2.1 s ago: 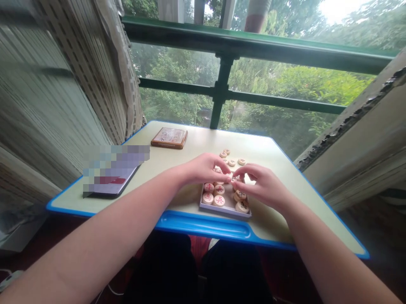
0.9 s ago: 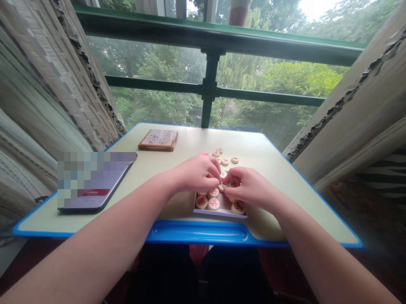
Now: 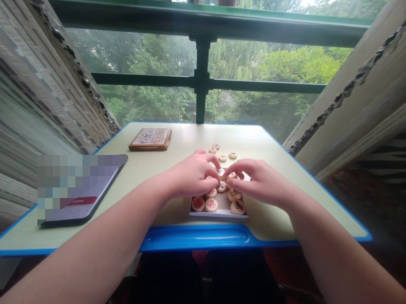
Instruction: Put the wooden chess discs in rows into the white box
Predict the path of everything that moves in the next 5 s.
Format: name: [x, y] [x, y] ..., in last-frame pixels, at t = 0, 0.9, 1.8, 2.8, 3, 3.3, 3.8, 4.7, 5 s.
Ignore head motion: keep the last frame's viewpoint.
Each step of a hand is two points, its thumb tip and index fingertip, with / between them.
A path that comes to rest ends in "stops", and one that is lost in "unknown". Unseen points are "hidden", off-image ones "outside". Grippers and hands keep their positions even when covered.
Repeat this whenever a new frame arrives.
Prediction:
left hand: [214, 180]/[220, 189] [215, 182]/[222, 191] [213, 171]/[219, 176] [210, 167]/[218, 174] [210, 167]/[219, 175] [217, 178]/[222, 186] [227, 182]/[222, 188] [227, 178]/[229, 184] [229, 179]/[230, 186]
right hand: [230, 181]/[223, 180] [238, 188]/[235, 189] [231, 173]/[224, 174] [229, 174]/[223, 174] [231, 175]/[223, 178] [229, 181]/[222, 186] [227, 181]/[224, 187] [240, 178]/[234, 180] [238, 179]/[232, 182]

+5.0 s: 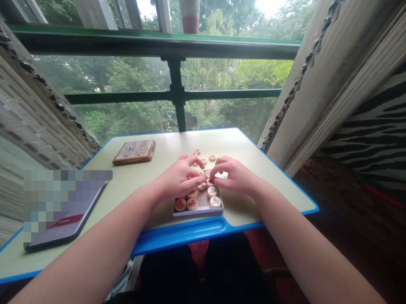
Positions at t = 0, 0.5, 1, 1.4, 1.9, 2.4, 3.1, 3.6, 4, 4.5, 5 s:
round wooden chess disc: [213, 158] [213, 158] [213, 154] [202, 150] [201, 150] [204, 151] [203, 161] [202, 172] [201, 178] [201, 184] [201, 186]
left hand: [204, 179]/[207, 185] [190, 152]/[196, 160] [194, 157]/[195, 155] [201, 155]/[204, 154] [200, 156]/[200, 152] [201, 154]/[201, 151] [202, 166]/[203, 160] [203, 175]/[201, 171] [201, 180]/[200, 177] [200, 185]/[199, 179] [200, 184]/[200, 180]
right hand: [214, 178]/[209, 181] [218, 161]/[212, 155] [215, 157]/[213, 154] [203, 152]/[202, 147] [204, 154]/[203, 148] [205, 154]/[204, 149] [205, 165]/[204, 159] [205, 174]/[204, 169] [204, 181]/[203, 177] [204, 184]/[204, 181] [204, 186]/[204, 181]

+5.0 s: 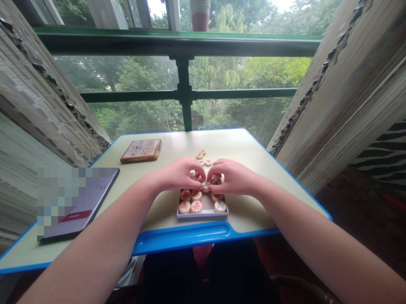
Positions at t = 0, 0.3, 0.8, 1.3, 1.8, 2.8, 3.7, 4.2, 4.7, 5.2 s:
round wooden chess disc: [208, 162] [208, 162] [208, 162] [208, 162] [215, 158] [204, 181] [207, 183] [208, 185] [207, 190] [207, 193]
left hand: [205, 187]/[205, 182] [201, 181]/[204, 181] [197, 179]/[204, 184] [194, 161]/[202, 162] [194, 159]/[202, 163] [201, 186]/[200, 177] [204, 190]/[204, 179] [202, 192]/[206, 183] [204, 195]/[206, 192] [204, 197]/[207, 195]
right hand: [208, 188]/[209, 183] [211, 186]/[209, 182] [214, 177]/[211, 178] [216, 159]/[209, 158] [214, 161]/[214, 158] [207, 187]/[208, 179] [211, 189]/[210, 180] [212, 191]/[212, 185] [213, 192]/[209, 189] [213, 192]/[209, 192]

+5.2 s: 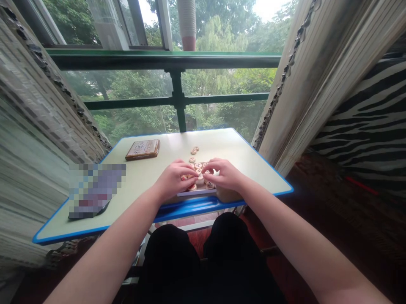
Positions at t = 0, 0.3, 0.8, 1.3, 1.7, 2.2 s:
left hand: [198, 178]/[200, 178] [197, 178]/[200, 178] [198, 179]/[200, 180] [192, 169]/[194, 172] [192, 171]/[194, 175] [189, 149]/[193, 147]
right hand: [205, 175]/[201, 175] [205, 174]/[201, 175] [204, 173]/[201, 175] [201, 183]/[199, 183] [202, 178]/[199, 179] [206, 150]/[198, 151]

